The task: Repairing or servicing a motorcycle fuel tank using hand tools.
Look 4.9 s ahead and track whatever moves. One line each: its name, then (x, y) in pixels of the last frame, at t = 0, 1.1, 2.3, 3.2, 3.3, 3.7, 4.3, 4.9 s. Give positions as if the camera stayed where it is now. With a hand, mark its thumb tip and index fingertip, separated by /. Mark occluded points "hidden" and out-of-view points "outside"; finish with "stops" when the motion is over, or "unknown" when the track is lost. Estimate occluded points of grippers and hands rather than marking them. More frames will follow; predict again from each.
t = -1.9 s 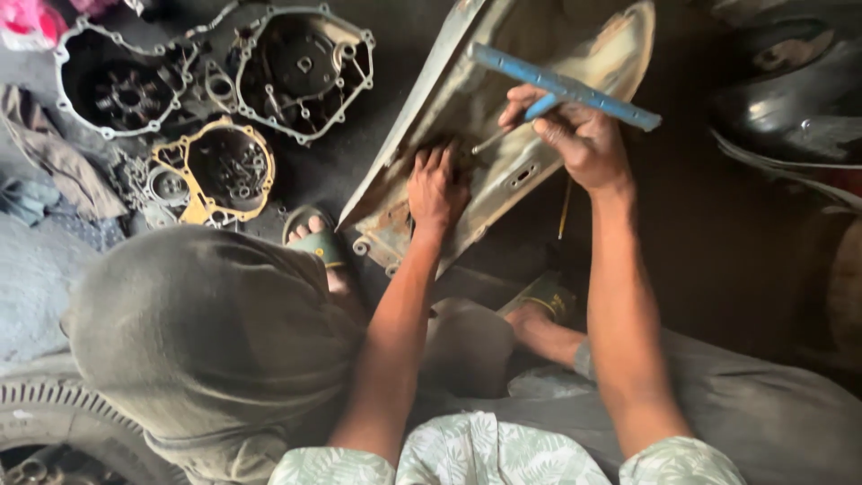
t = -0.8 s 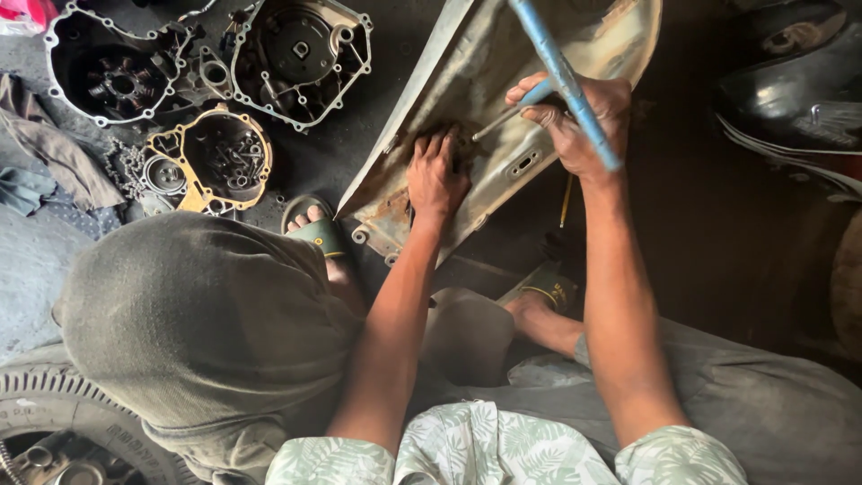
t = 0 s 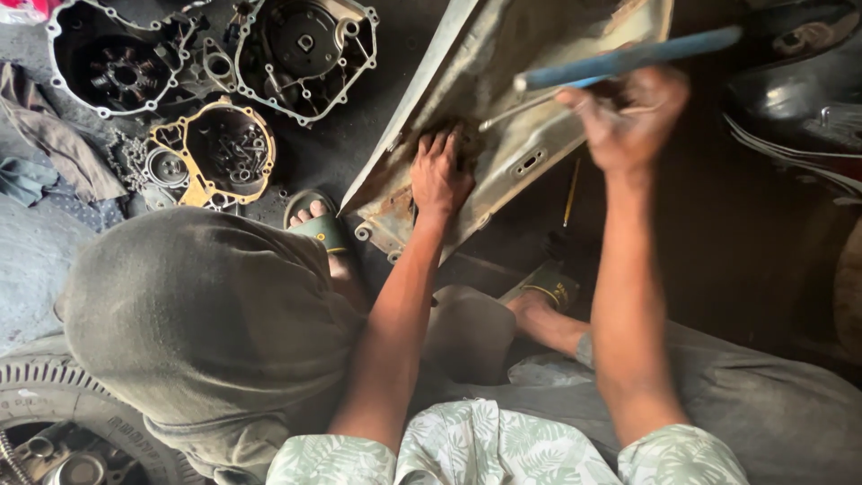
blue T-handle socket wrench: (566, 89) (564, 97) (582, 59) (587, 76) stops
rusty metal motorcycle fuel tank: (504, 102) (501, 110) (510, 116) (517, 114) (522, 114) (526, 118) (534, 124) (539, 130)
left hand: (469, 161)/(462, 122) (465, 175)/(480, 136) (469, 181)/(460, 135) (467, 178)/(457, 140) (467, 178)/(457, 141) (464, 185)/(459, 153) (468, 182)/(463, 154) (474, 181)/(467, 149)
right hand: (561, 85)/(583, 71) (558, 100)/(570, 80) (562, 52)/(596, 47) (501, 128)/(502, 120) (501, 132)/(501, 123) (507, 139)/(506, 136) (507, 145)/(505, 142) (504, 152)/(497, 145)

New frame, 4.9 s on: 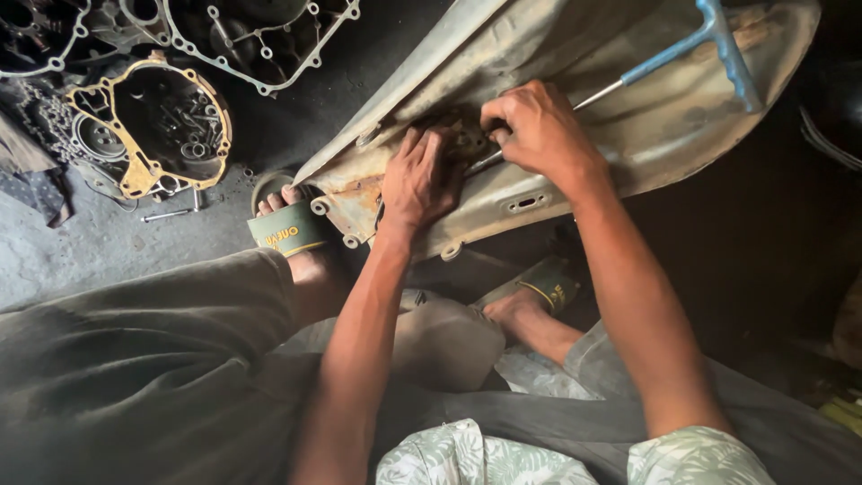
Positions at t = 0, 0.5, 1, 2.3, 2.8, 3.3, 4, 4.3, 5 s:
rusty metal motorcycle fuel tank: (545, 108) (550, 109) (543, 121) (525, 105) (520, 105) (527, 96) (541, 87) (541, 82) (537, 78)
left hand: (459, 165)/(452, 129) (459, 164)/(454, 131) (457, 171)/(457, 136) (461, 179)/(461, 126) (459, 174)/(455, 129) (464, 174)/(462, 121) (471, 166)/(474, 113) (472, 162)/(472, 111) (469, 148)/(466, 104)
right hand: (498, 134)/(490, 124) (499, 136)/(489, 127) (501, 135)/(486, 128) (496, 141)/(484, 130) (491, 140)/(482, 128) (482, 146)/(482, 118) (503, 131)/(500, 116) stops

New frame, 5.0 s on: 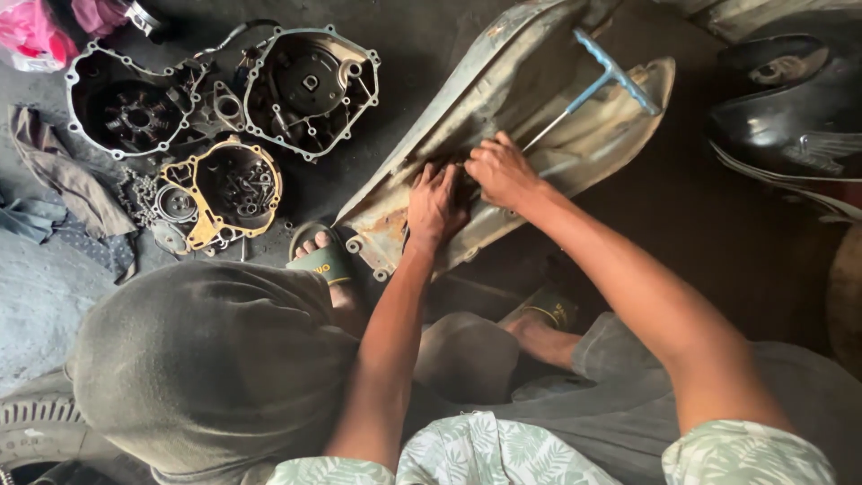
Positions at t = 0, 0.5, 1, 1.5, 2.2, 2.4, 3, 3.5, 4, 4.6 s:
blue T-handle socket wrench: (568, 110) (568, 110) (568, 110) (568, 110) (568, 110) (568, 110) (557, 96) (596, 101) (576, 127) (569, 140)
left hand: (463, 199)/(457, 163) (460, 199)/(458, 163) (460, 190)/(454, 164) (461, 192)/(454, 161) (462, 191)/(458, 160) (461, 190)/(457, 157) (459, 181)/(455, 160) (455, 201)/(462, 161) (460, 187)/(454, 154) (456, 196)/(463, 157)
right hand: (484, 183)/(475, 169) (473, 184)/(474, 164) (478, 170)/(465, 164) (472, 178)/(470, 156) (476, 172)/(471, 153) (476, 170)/(474, 152) (543, 83)/(566, 84) (581, 93)/(588, 81) (549, 107)/(557, 94) (543, 114)/(549, 98)

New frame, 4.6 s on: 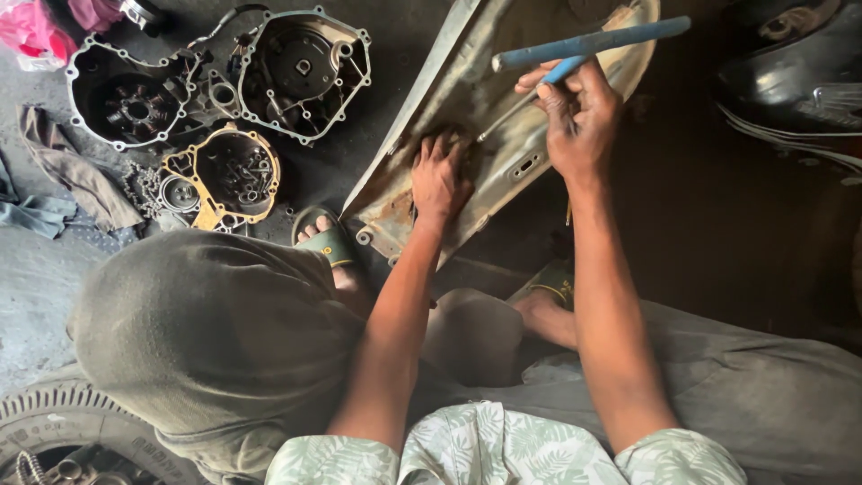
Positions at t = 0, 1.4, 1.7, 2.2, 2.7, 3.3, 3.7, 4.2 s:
blue T-handle socket wrench: (548, 81) (537, 94) (545, 95) (543, 101) (547, 119) (530, 111) (541, 131) (532, 121)
right hand: (540, 79)/(545, 61) (530, 98)/(527, 87) (530, 100)/(532, 88) (532, 91)/(538, 82) (591, 125)/(582, 59) (543, 107)/(578, 73) (580, 131)/(579, 68) (560, 106)/(564, 69)

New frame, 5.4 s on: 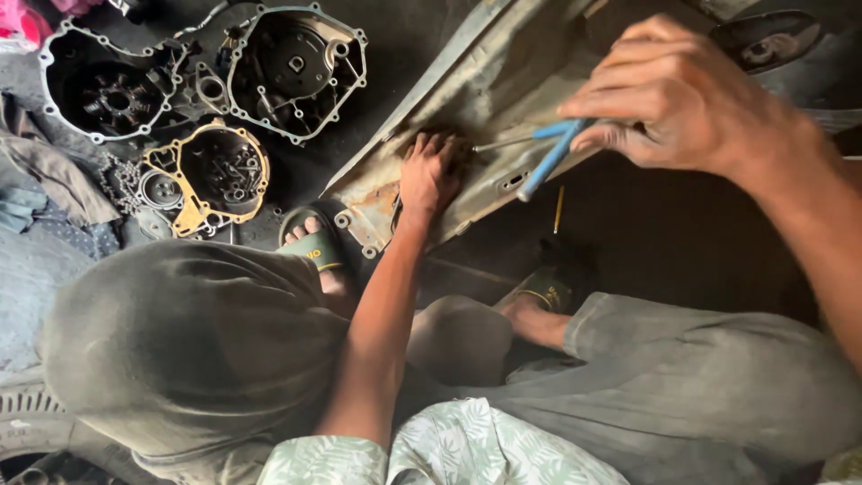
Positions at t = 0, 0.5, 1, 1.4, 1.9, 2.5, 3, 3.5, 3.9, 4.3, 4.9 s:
blue T-handle socket wrench: (541, 133) (526, 119) (513, 157) (533, 100) (593, 52) (530, 92) (532, 72) (527, 92) (530, 86) (546, 88) (553, 117)
rusty metal motorcycle fuel tank: (512, 115) (492, 113) (491, 108) (498, 102) (493, 98) (500, 105) (498, 108) stops
left hand: (464, 163)/(464, 138) (465, 161)/(454, 134) (466, 149)/(453, 133) (463, 151)/(449, 120) (465, 151)/(447, 117) (471, 157)/(448, 109) (470, 157)/(456, 116) (469, 160)/(455, 129) stops
right hand: (570, 165)/(556, 118) (534, 105)/(573, 78) (525, 164)/(514, 165) (523, 89)/(518, 118) (569, 48)/(579, 68) (516, 87)/(528, 89) (539, 75)/(529, 55) (538, 93)/(520, 60) (579, 82)/(548, 64) (550, 76)/(579, 48) (558, 112)/(571, 95)

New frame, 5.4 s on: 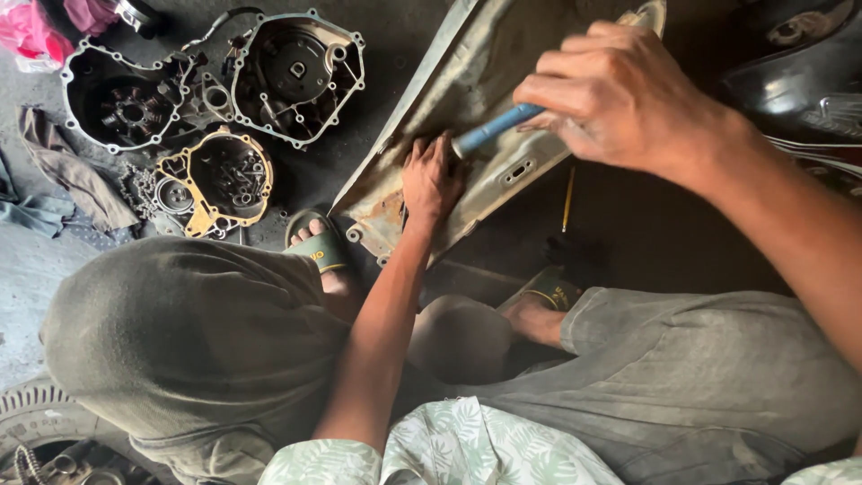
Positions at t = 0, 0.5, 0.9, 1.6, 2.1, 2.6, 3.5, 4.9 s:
blue T-handle socket wrench: (523, 125) (543, 91) (520, 120) (508, 125) (517, 122) (519, 103) (503, 146) (523, 96)
right hand: (536, 113)/(537, 96) (581, 84)/(575, 77) (530, 116)/(543, 109) (508, 123)/(524, 101) (494, 131)/(499, 134) (569, 64)/(520, 73) (503, 145)/(512, 104) (512, 78)/(562, 61)

